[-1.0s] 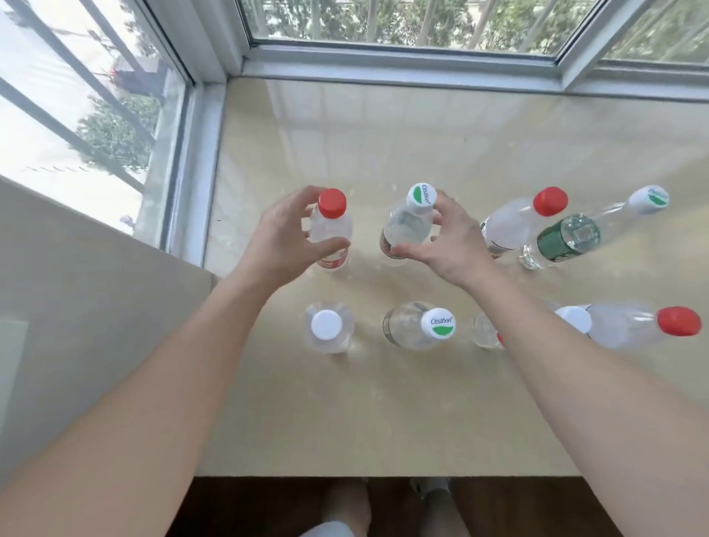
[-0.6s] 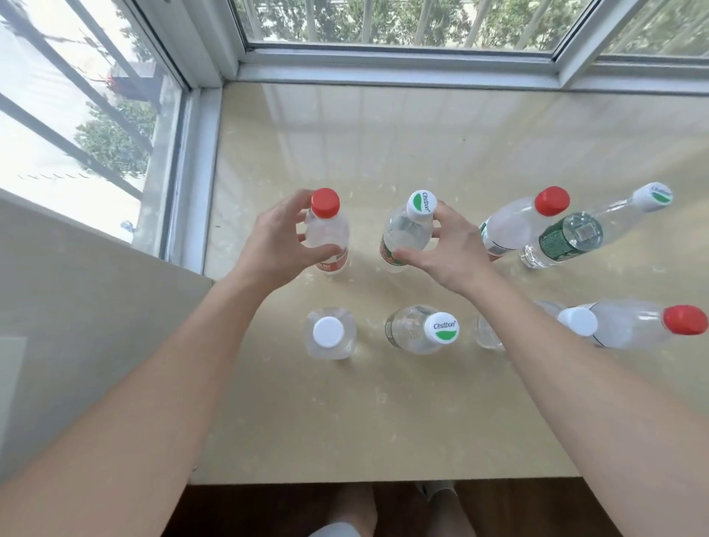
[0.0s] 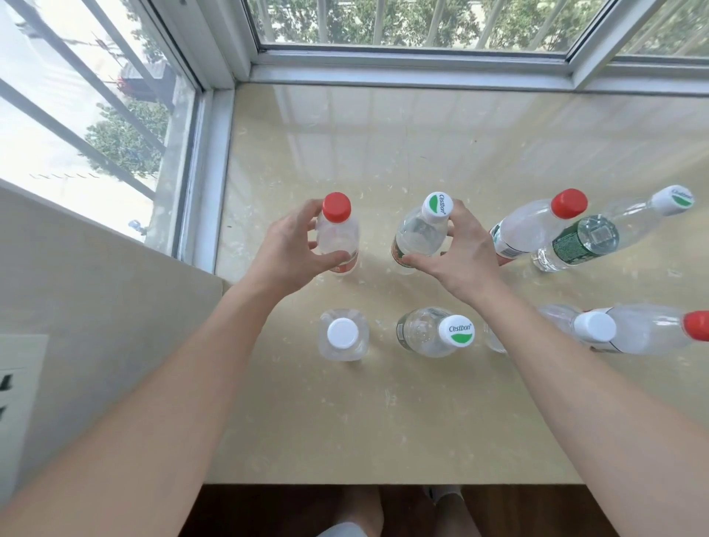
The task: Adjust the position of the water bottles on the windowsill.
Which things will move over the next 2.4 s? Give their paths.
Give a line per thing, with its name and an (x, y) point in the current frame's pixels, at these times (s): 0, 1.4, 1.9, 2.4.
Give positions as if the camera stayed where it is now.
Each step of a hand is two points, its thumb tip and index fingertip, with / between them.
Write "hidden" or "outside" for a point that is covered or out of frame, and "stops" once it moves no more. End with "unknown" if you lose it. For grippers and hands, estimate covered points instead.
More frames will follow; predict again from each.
left hand: (347, 257)/(335, 211) (629, 275)/(616, 205) (568, 251)/(546, 201) (560, 248)/(544, 211)
right hand: (402, 257)/(428, 207) outside (615, 253)/(629, 201) (605, 242)/(617, 209)

